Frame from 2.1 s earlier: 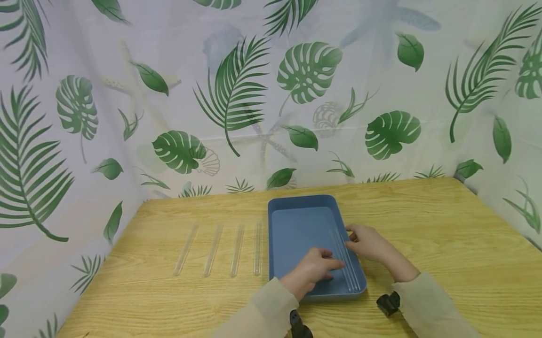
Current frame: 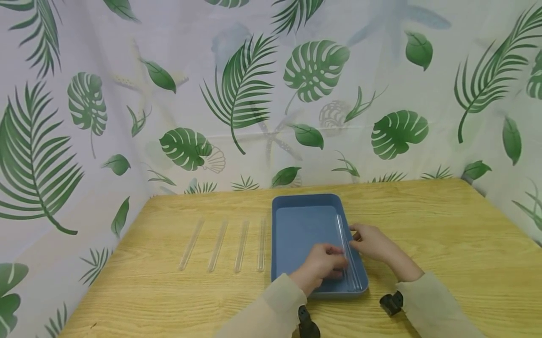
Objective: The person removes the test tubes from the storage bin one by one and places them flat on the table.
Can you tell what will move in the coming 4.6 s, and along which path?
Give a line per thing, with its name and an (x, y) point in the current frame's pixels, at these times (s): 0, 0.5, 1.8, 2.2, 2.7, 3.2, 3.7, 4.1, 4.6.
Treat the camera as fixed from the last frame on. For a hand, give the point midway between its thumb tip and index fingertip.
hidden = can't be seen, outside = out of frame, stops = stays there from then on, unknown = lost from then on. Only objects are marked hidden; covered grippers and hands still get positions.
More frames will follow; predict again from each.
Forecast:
clear glass test tube: (344, 248) (334, 240) (268, 236) (260, 238) (242, 239) (226, 239) (206, 239) (195, 240) (182, 242)
left hand: (348, 249) (340, 239) (279, 234) (270, 232) (255, 232) (240, 231) (221, 229) (212, 231) (201, 232)

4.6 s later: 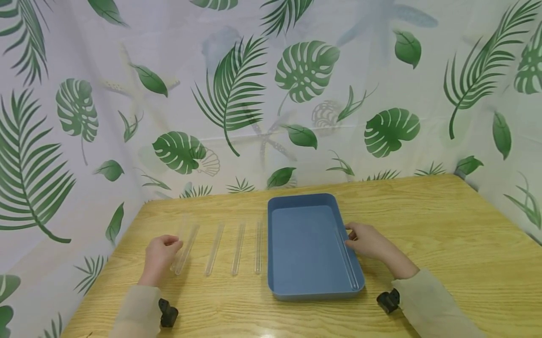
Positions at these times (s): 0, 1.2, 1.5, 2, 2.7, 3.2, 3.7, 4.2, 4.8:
left hand: (196, 235) (189, 247) (189, 246) (187, 246) (183, 249) stops

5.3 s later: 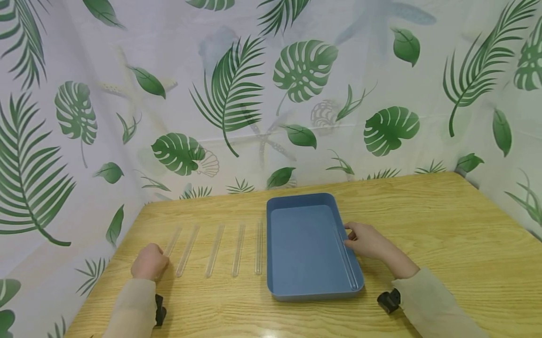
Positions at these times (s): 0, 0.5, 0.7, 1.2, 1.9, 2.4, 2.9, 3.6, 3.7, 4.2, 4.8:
left hand: (181, 253) (181, 254) (180, 254) (187, 238) (273, 224) (320, 236) (336, 245) (346, 251) stops

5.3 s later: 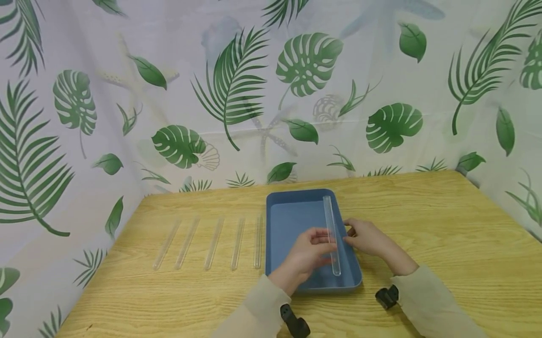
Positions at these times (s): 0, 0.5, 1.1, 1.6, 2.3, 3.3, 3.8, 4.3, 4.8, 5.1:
clear glass test tube: (331, 236) (324, 236) (323, 240) (308, 240) (279, 241) (201, 241) (166, 240) (150, 236) (150, 242) (149, 242)
left hand: (339, 232) (332, 232) (330, 237) (317, 238) (290, 237) (217, 231) (185, 230) (169, 233) (166, 236) (165, 237)

